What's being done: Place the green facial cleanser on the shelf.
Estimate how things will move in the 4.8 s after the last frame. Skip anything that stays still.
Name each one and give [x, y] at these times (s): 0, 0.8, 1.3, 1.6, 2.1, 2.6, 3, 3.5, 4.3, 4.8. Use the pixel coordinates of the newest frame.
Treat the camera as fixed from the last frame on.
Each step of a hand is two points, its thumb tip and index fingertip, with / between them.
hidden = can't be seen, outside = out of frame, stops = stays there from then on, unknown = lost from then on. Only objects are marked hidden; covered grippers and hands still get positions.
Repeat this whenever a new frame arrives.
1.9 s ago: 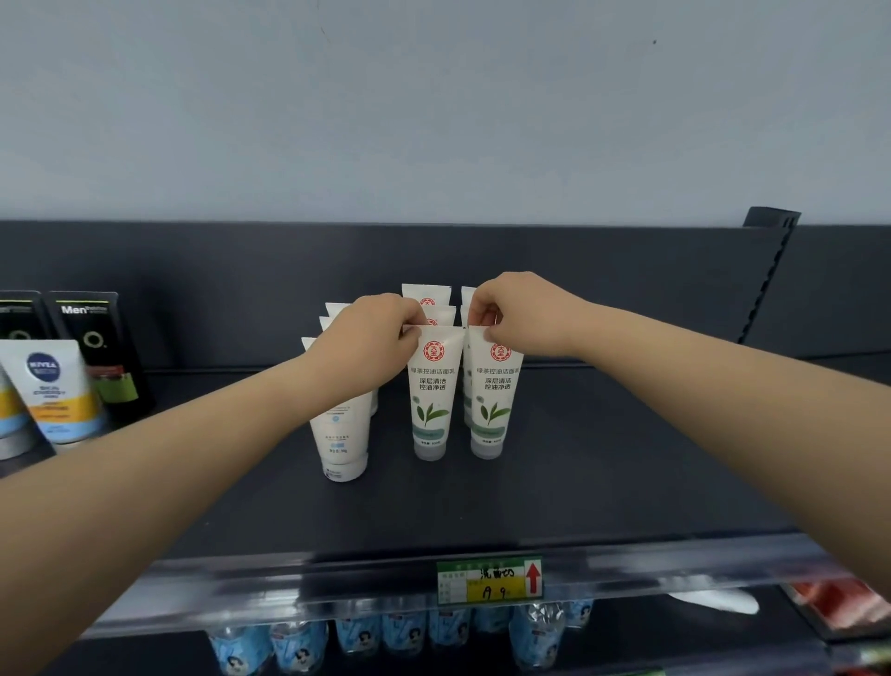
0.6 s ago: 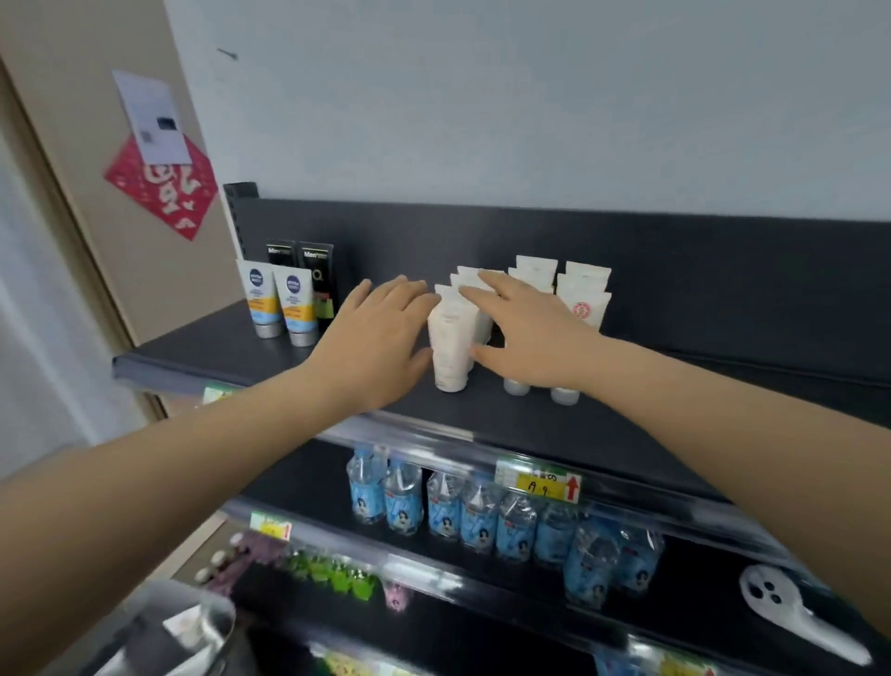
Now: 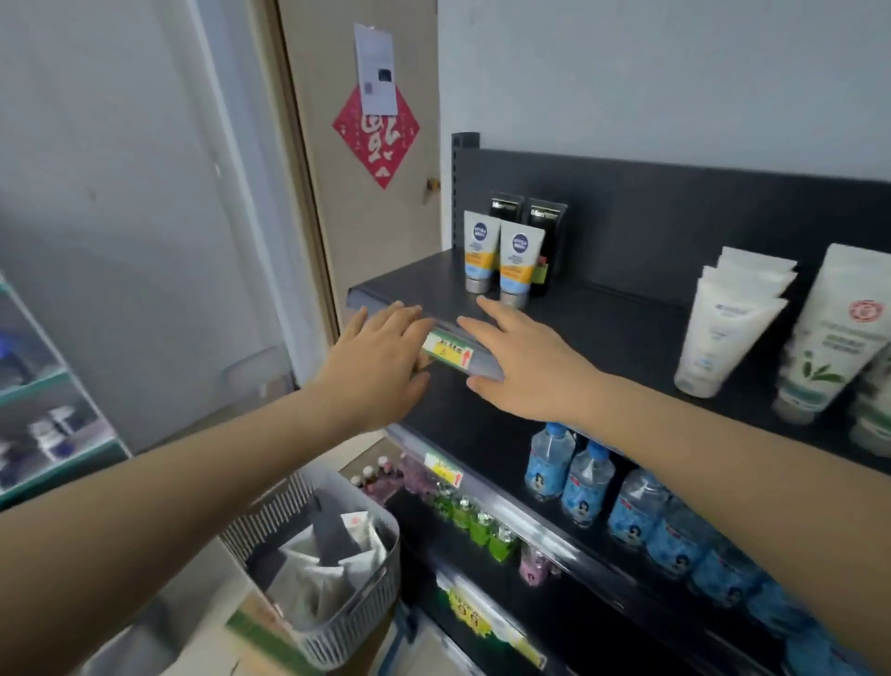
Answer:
white cleanser tube with green seaweed print: hidden [359, 529] [359, 529] [359, 529] [364, 527] [363, 525] [350, 511] [325, 482] [391, 441] [579, 490]
white cleanser tube with green leaf print: hidden [374, 550] [374, 550] [374, 550] [370, 561] [366, 559] [355, 543] [340, 515] [425, 485] [622, 539]
left hand: [427, 367]/[430, 311] [277, 458]/[280, 425] [306, 501]/[305, 492] [323, 511]/[325, 505] [343, 519]/[347, 516] [339, 519]/[344, 516] [326, 503]/[333, 499] [300, 470]/[305, 469] [389, 395]/[392, 398] [599, 424]/[594, 432]
right hand: [457, 376]/[451, 309] [308, 473]/[300, 435] [345, 506]/[335, 494] [365, 523]/[352, 522] [371, 530]/[365, 534] [371, 529]/[364, 532] [367, 522]/[357, 523] [352, 495]/[342, 493] [436, 447]/[429, 444] [678, 491]/[648, 478]

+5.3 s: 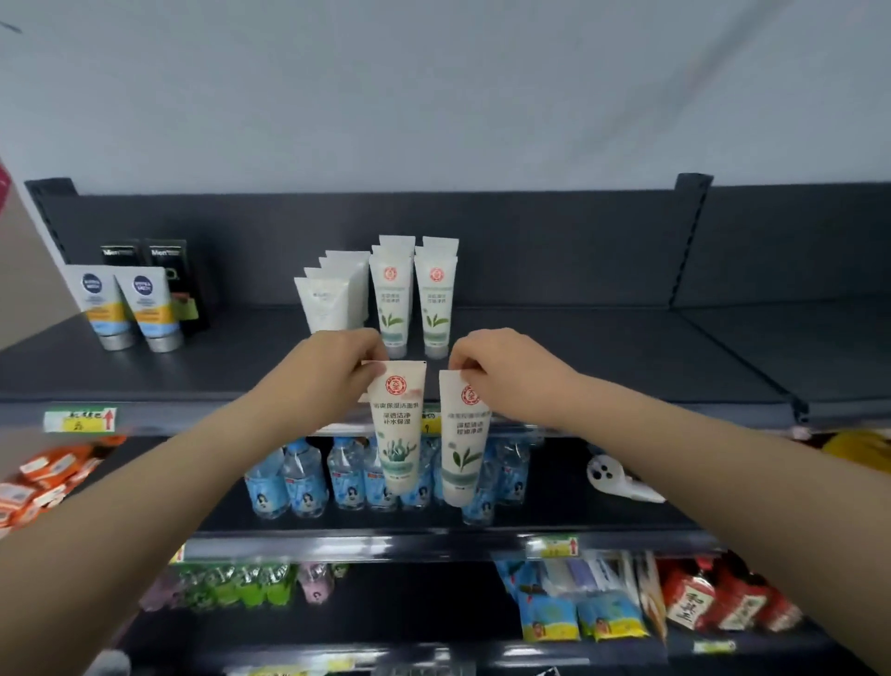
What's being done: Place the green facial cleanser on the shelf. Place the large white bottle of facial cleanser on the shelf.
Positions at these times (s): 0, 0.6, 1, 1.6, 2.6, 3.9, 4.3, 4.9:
white cleanser tube with green seaweed print: [398, 424] [403, 346] [393, 321] stops
white cleanser tube with green leaf print: [464, 435] [465, 332] [444, 317] [432, 315] stops
left hand: [384, 359]/[385, 369] [392, 284]/[392, 290] [380, 264]/[382, 268] [377, 263]/[379, 268] [376, 278]/[379, 247] outside outside outside
right hand: [472, 363]/[455, 375] [474, 261]/[457, 268] [453, 258]/[438, 264] [435, 260]/[427, 268] [443, 275]/[430, 251] [44, 506]/[17, 476] outside outside

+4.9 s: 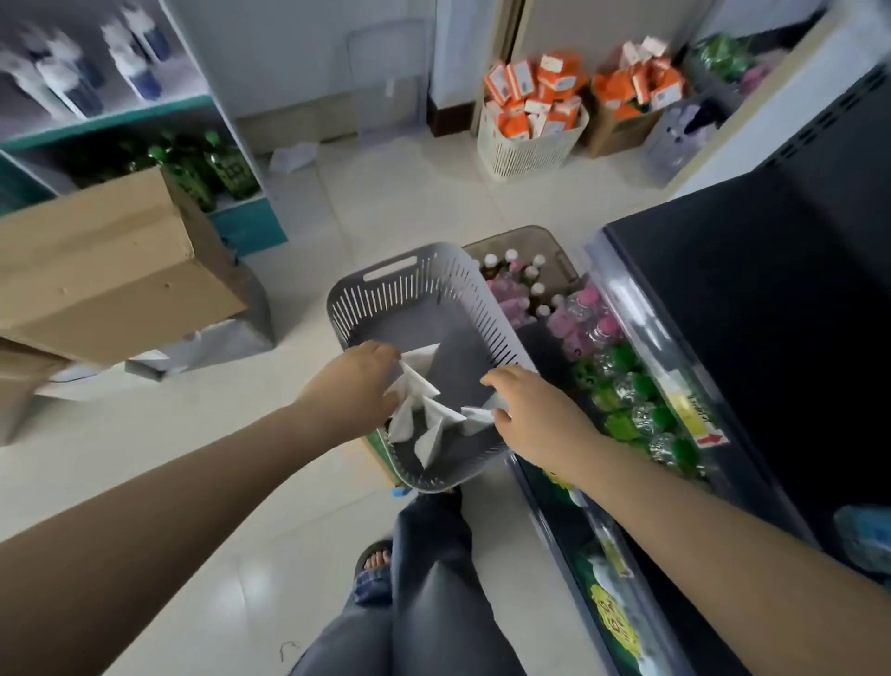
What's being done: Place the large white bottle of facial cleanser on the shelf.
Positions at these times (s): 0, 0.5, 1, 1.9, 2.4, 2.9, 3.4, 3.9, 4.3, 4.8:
large white FLORAL tube: [397, 386] [397, 386] [403, 391] [392, 368] [408, 363] [606, 578] outside hidden hidden hidden
large white FLORAL tube: [420, 360] [420, 360] [412, 356] [419, 328] [473, 320] outside hidden hidden hidden hidden
left hand: [398, 386]/[400, 355] [384, 380]/[384, 376] [386, 382]/[390, 382] [371, 365]/[377, 359] [372, 338]/[389, 333] [658, 497]/[626, 489] unknown
right hand: [497, 405]/[482, 373] [445, 347]/[434, 325] [432, 349]/[424, 352] [441, 310]/[433, 307] [513, 285]/[503, 283] outside unknown

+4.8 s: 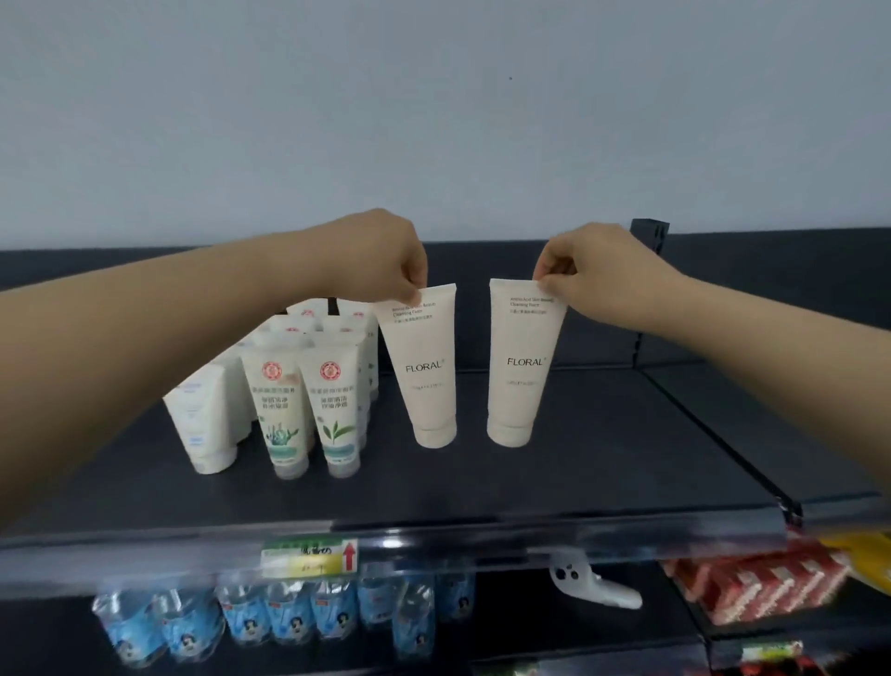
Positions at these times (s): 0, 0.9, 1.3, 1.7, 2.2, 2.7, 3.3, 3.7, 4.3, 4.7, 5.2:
large white FLORAL tube: [425, 365] [410, 340] [414, 340] [416, 340] [416, 339] [411, 356] stops
large white FLORAL tube: [522, 362] [463, 331] [463, 333] [465, 334] [466, 345] stops
left hand: [420, 292]/[417, 296] [415, 289]/[411, 291] [420, 289]/[416, 291] [422, 290]/[420, 290] [409, 293]/[412, 284] [335, 297]/[346, 278] outside outside outside outside outside
right hand: [551, 276]/[539, 288] [483, 277]/[474, 285] [482, 281]/[475, 289] [484, 283]/[475, 290] [479, 285]/[470, 270] [423, 320]/[410, 296] [93, 556]/[57, 503] outside outside outside outside

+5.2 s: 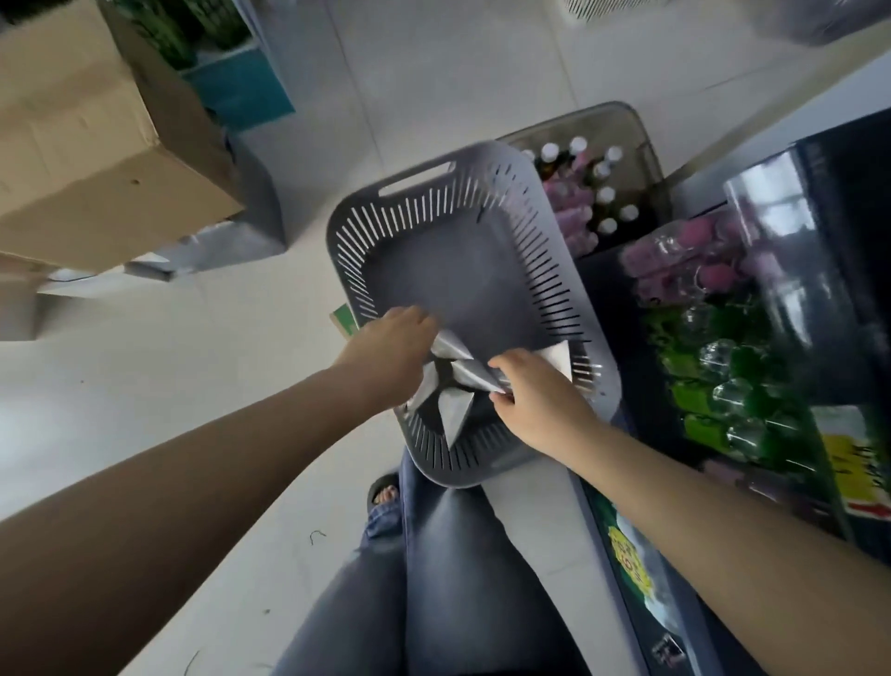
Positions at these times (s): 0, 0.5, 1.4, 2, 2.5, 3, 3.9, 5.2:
large white FLORAL tube: [450, 346] [460, 352] [456, 298] [525, 377] outside hidden hidden hidden
large white FLORAL tube: [476, 375] [468, 374] [473, 345] [544, 483] outside hidden hidden hidden
left hand: [411, 355]/[430, 330] [435, 339]/[453, 337] [428, 279]/[445, 276] [523, 325]/[561, 327] unknown
right hand: [494, 389]/[493, 361] [482, 383]/[485, 374] [498, 356]/[512, 364] [599, 515]/[604, 537] unknown

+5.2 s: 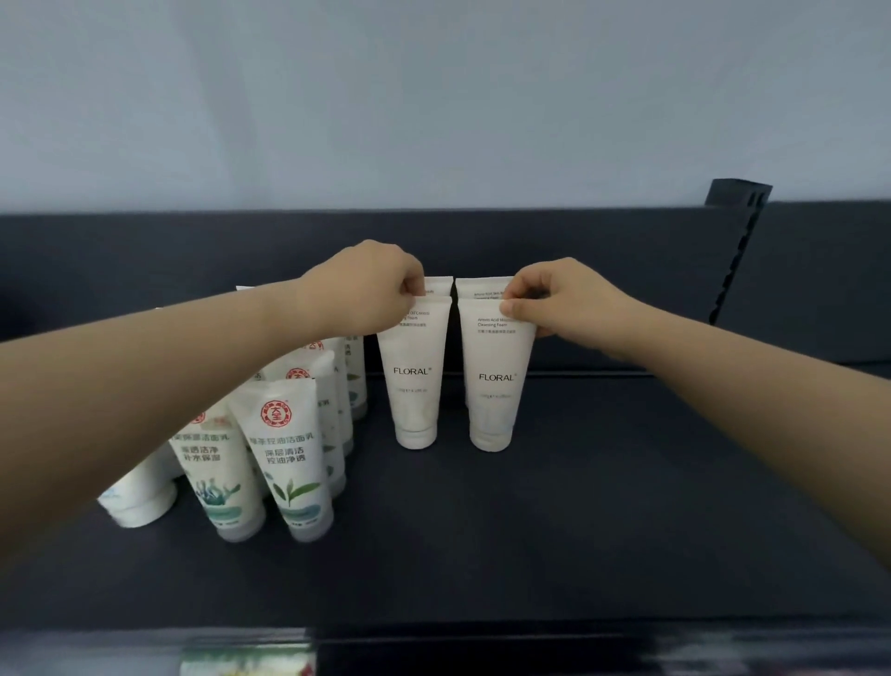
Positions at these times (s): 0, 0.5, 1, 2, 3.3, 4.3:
large white FLORAL tube: [496, 374] [502, 374] [509, 390] hidden hidden hidden
left hand: [405, 290]/[417, 296] [401, 302]/[418, 281] [348, 338]/[342, 275] unknown
right hand: [502, 304]/[501, 310] [505, 285]/[496, 279] [403, 309]/[375, 262] unknown

